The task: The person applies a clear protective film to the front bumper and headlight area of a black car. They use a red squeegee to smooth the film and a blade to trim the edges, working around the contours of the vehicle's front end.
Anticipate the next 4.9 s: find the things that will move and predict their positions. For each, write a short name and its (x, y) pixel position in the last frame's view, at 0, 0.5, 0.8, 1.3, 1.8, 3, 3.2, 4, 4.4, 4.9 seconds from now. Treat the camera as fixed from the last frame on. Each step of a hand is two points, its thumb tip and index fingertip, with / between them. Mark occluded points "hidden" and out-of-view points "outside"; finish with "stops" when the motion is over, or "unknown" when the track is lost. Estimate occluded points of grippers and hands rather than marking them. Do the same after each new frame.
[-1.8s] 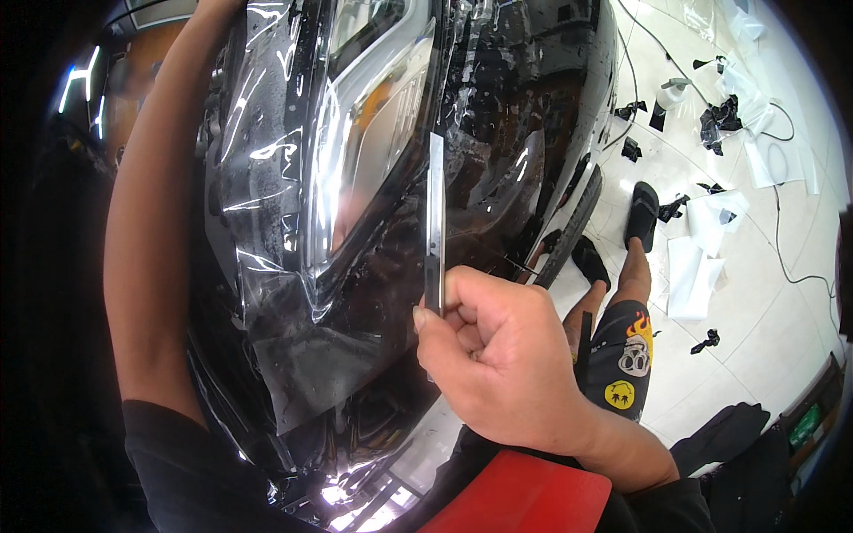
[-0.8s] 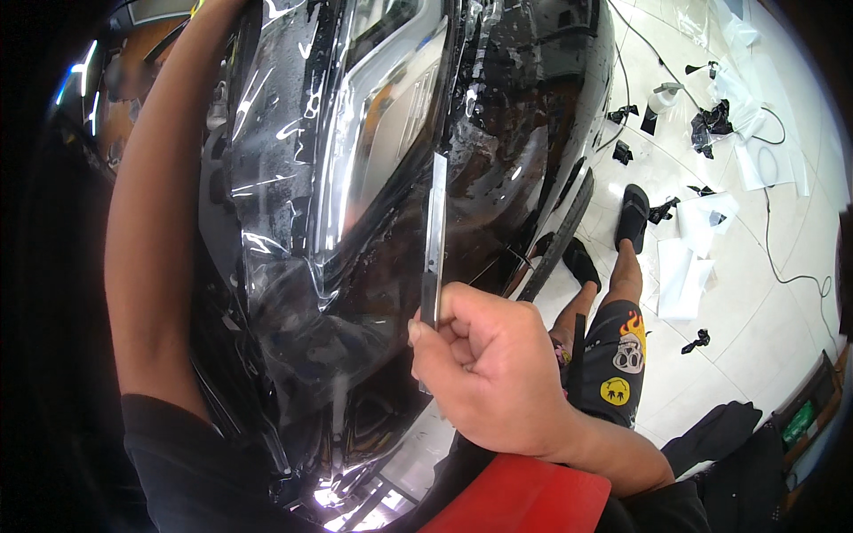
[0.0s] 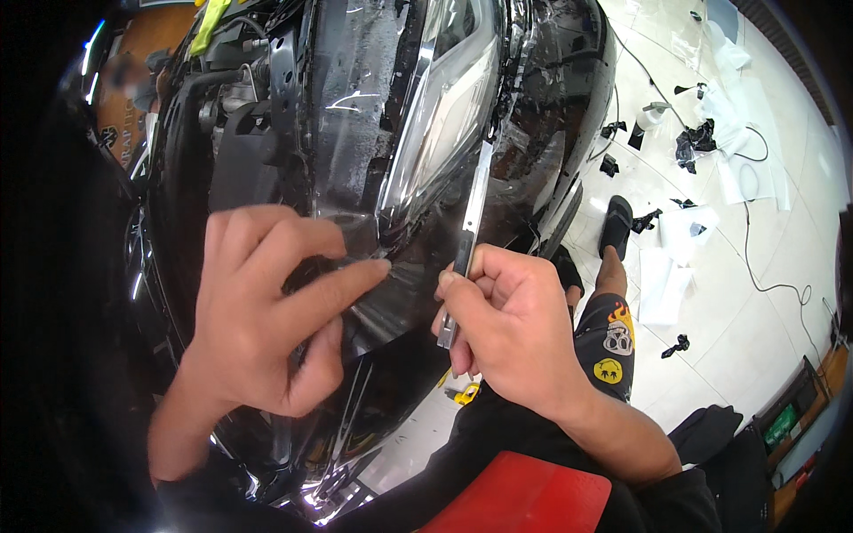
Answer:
silver utility knife: (467, 243) (467, 241) (470, 242) (465, 249) (472, 255) (524, 260) (545, 250) (562, 226) (559, 218) (575, 210)
clear protective film sheet: (413, 173) (415, 170) (417, 156) (417, 154) (422, 158) (423, 148) (422, 146) (425, 146) (428, 153) (432, 153)
left hand: (328, 340)/(361, 269) (349, 367)/(357, 300) (343, 361)/(361, 308) (362, 380)/(376, 313) (360, 372)/(381, 305) (361, 352)/(393, 293) (357, 349)/(390, 288) (450, 269)/(460, 258) (452, 275)/(475, 257) (461, 267)/(484, 254)
right hand: (441, 277)/(445, 311) (440, 278)/(443, 307) (443, 282)/(450, 311) (441, 289)/(446, 317) (451, 289)/(453, 325) (524, 292)/(534, 315) (556, 276)/(571, 285) (574, 247)/(586, 248) (578, 243)/(589, 241) (598, 235)/(614, 230)

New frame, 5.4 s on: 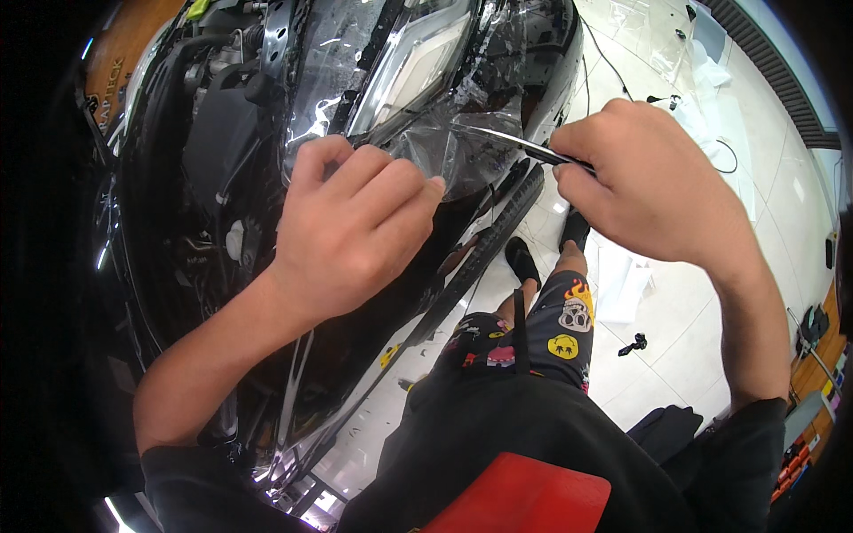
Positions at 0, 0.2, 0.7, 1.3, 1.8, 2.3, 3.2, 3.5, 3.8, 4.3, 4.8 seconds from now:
silver utility knife: (540, 152) (550, 154) (573, 195) (590, 229) (516, 161) (498, 139) (467, 49) (463, 45) (512, 81) (497, 103) (496, 96)
clear protective film sheet: (397, 96) (398, 96) (396, 90) (425, 60) (420, 51) (411, 56) (407, 63) (407, 63) (404, 57) (407, 58) (415, 57)
clear film offcut strip: hidden hidden (497, 92) (497, 92) outside outside outside outside (499, 6) (488, 6) (505, 6)
left hand: (414, 202)/(433, 189) (413, 202)/(431, 188) (410, 204)/(430, 189) (422, 212)/(435, 180) (426, 220)/(441, 150) (446, 190)/(446, 132) (452, 205)/(452, 171) (455, 197)/(453, 170) (459, 174)/(447, 160) (453, 174)/(440, 160) (452, 177)/(441, 167)
right hand: (574, 160)/(593, 170) (598, 163)/(624, 172) (632, 217)/(658, 219) (595, 234)/(586, 196) (491, 144)/(483, 126) (486, 126)/(475, 121) (474, 65)/(478, 63) (473, 63)/(474, 59) (496, 83)/(464, 67) (447, 108)/(452, 95) (460, 88)/(475, 84)

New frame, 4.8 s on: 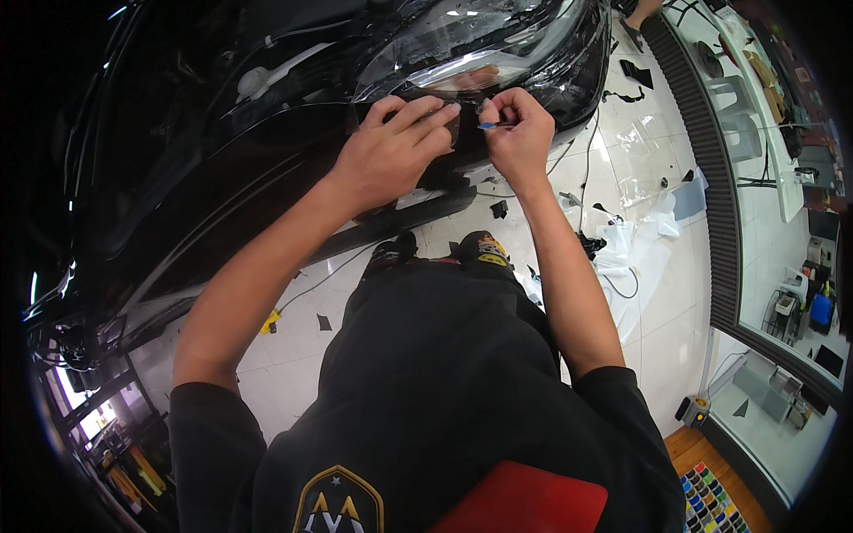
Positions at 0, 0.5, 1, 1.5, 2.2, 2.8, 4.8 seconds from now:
silver utility knife: (498, 125) (546, 110) (613, 78) (605, 21) (606, 33) (582, 26) outside
clear film offcut strip: (553, 83) (549, 84) (576, 83) (549, 50) (592, 11) (586, 3) (589, 1)
left hand: (437, 151)/(436, 140) (459, 187)/(447, 154) (353, 115)/(361, 98) outside outside outside outside
right hand: (482, 105)/(493, 110) (533, 97)/(535, 106) (597, 71)/(599, 80) (601, 20)/(601, 27) (606, 30)/(609, 13) (587, 31)/(589, 29) outside

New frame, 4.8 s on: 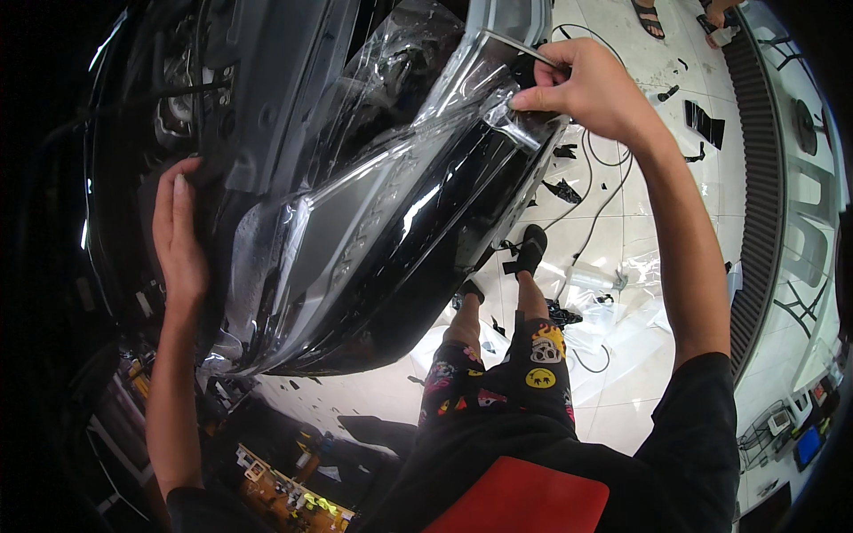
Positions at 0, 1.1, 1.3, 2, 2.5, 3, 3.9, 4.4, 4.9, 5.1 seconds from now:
silver utility knife: (530, 52) (649, 96) (629, 118) (409, 342) (186, 189) (314, 13) hidden hidden (257, 27) (257, 27)
red squeegee: (526, 501) (526, 501) (526, 501) (526, 501) (526, 501) (526, 501) (374, 237) (419, 152) (381, 184) (437, 142)
clear protective film sheet: (327, 233) (327, 233) (327, 233) (327, 233) (327, 233) (327, 233) (307, 211) (310, 206) (321, 207) (339, 196)
clear film offcut strip: (513, 117) (651, 61) hidden hidden hidden hidden hidden hidden hidden hidden
left hand: (178, 177)/(199, 161) (188, 170)/(201, 152) (182, 179)/(192, 159) (164, 211)/(182, 190) (247, 425)/(248, 413) (241, 431)/(237, 417) (470, 49)/(448, 36) (477, 62)/(449, 19) (459, 39)/(444, 25) (455, 36)/(444, 24)
right hand: (522, 104)/(560, 92) (648, 88)/(662, 91) (661, 145)/(658, 150) (418, 387)/(393, 358) (184, 194)/(175, 190) outside (468, 275)/(449, 249) (460, 184)/(440, 144) (399, 227)/(408, 169) (425, 175)/(449, 154)

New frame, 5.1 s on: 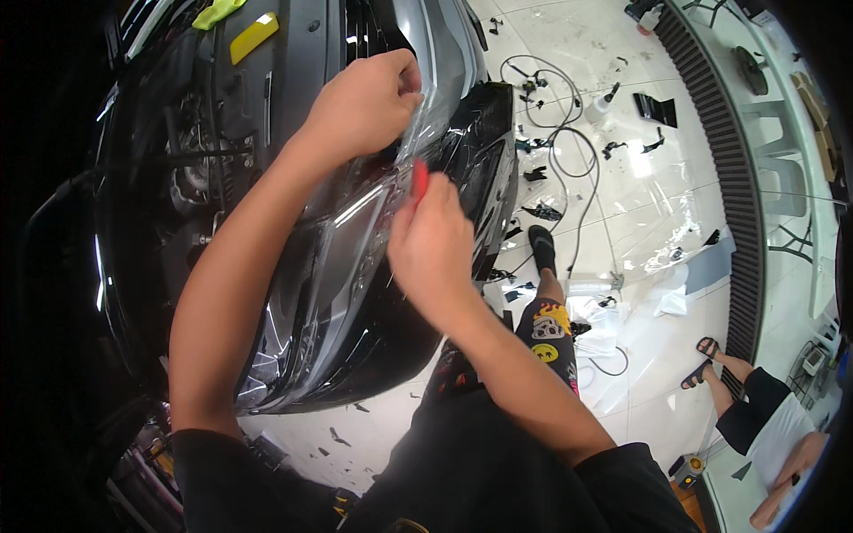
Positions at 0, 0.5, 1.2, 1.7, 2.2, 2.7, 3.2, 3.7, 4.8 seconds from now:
red squeegee: (420, 187) (445, 186) (436, 175) (419, 185) (452, 166) (464, 170) (457, 176) (467, 169) (430, 205)
clear protective film sheet: (344, 247) (350, 241) (334, 243) (338, 243) (341, 236) (341, 235) (357, 244) (373, 253) (362, 254)
left hand: (413, 96)/(404, 88) (436, 109)/(422, 91) (434, 114)/(426, 101) (431, 103)/(430, 93) (436, 108)/(430, 95) (434, 108)/(422, 83) (431, 104)/(423, 83) (421, 90)/(426, 79) (387, 121)/(377, 75)
right hand: (412, 202)/(427, 184) (443, 175)/(449, 176) (447, 165)/(453, 165) (418, 198)/(427, 178) (452, 163)/(452, 158) (466, 163)/(463, 160) (474, 185)/(440, 173) (477, 172)/(446, 154) (454, 206)/(414, 185)

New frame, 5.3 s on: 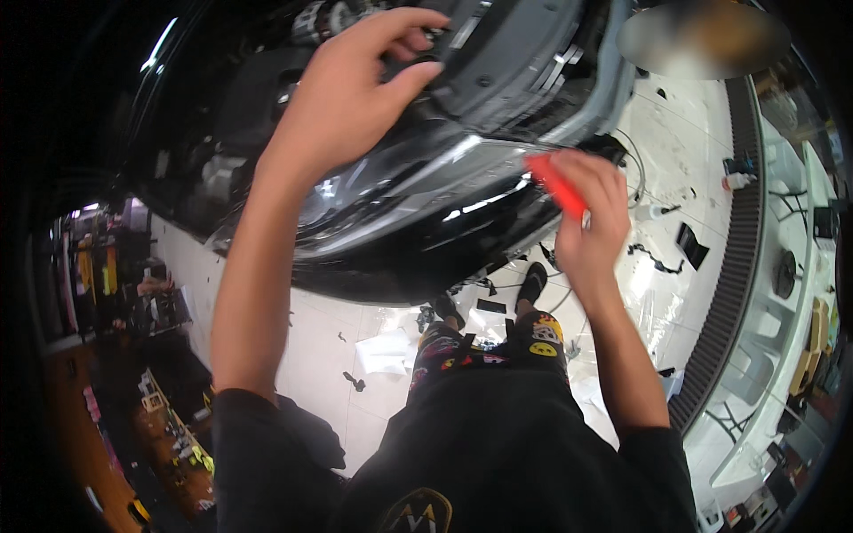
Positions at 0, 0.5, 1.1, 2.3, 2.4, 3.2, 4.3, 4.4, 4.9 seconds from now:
silver utility knife: (465, 32) hidden hidden (392, 336) (317, 344) (397, 73) hidden hidden hidden
red squeegee: (558, 185) (331, 471) (211, 407) (211, 407) (211, 407) (211, 407) (238, 346) (230, 291) (229, 278)
clear protective film sheet: (413, 173) (413, 173) (413, 173) (413, 173) (413, 173) (413, 173) (386, 165) (395, 159) (406, 156)
left hand: (430, 75)/(440, 30) (203, 245)/(199, 227) (220, 220)/(216, 194) (251, 261)/(238, 241) (260, 257)/(254, 240) (243, 247)/(250, 249) (234, 254)/(248, 259) stops
right hand: (563, 204)/(555, 172) (247, 477)/(229, 465) (383, 104)/(388, 97) (394, 326)/(397, 332) (312, 348)/(318, 342) (396, 76)/(396, 67) (263, 339)/(252, 328) (283, 283)/(273, 278) (287, 266)/(266, 257)

